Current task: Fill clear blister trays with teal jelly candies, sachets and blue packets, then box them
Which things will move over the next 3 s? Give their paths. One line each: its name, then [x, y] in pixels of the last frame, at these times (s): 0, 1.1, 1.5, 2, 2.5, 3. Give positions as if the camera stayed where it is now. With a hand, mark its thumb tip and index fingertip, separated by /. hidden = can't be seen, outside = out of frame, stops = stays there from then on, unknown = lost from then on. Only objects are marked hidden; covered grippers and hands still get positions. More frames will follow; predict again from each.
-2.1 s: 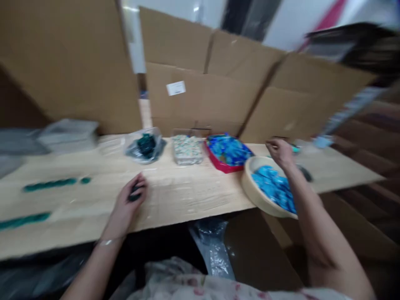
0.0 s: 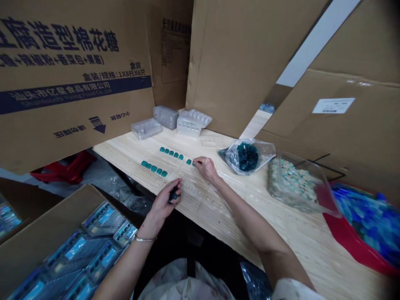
handful of teal jelly candies: [173, 194] [186, 176] [186, 175] [181, 175] [178, 185] [185, 182]
left hand: [180, 181]/[181, 181] [194, 171]/[193, 168] [193, 170]/[194, 173] [190, 171]/[190, 169] [184, 170]/[186, 171] [183, 166]/[188, 170]
right hand: [195, 162]/[192, 163] [198, 165]/[199, 167] [197, 166]/[199, 168] [197, 162]/[198, 165] [193, 164]/[191, 167] [187, 189]/[183, 184]

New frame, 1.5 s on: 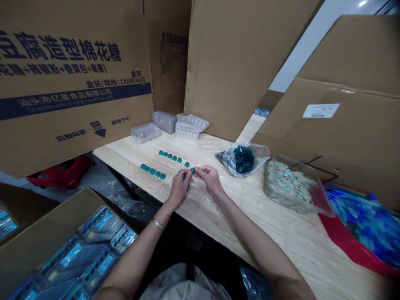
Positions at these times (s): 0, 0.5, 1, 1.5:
handful of teal jelly candies: [184, 177] [179, 177] [177, 187] [183, 183]
left hand: [191, 172]/[192, 175] [188, 173]/[188, 171] [182, 172]/[184, 173] [181, 169]/[186, 172]
right hand: [195, 168]/[197, 170] [195, 165]/[195, 167] [191, 166]/[190, 170] [185, 190]/[181, 185]

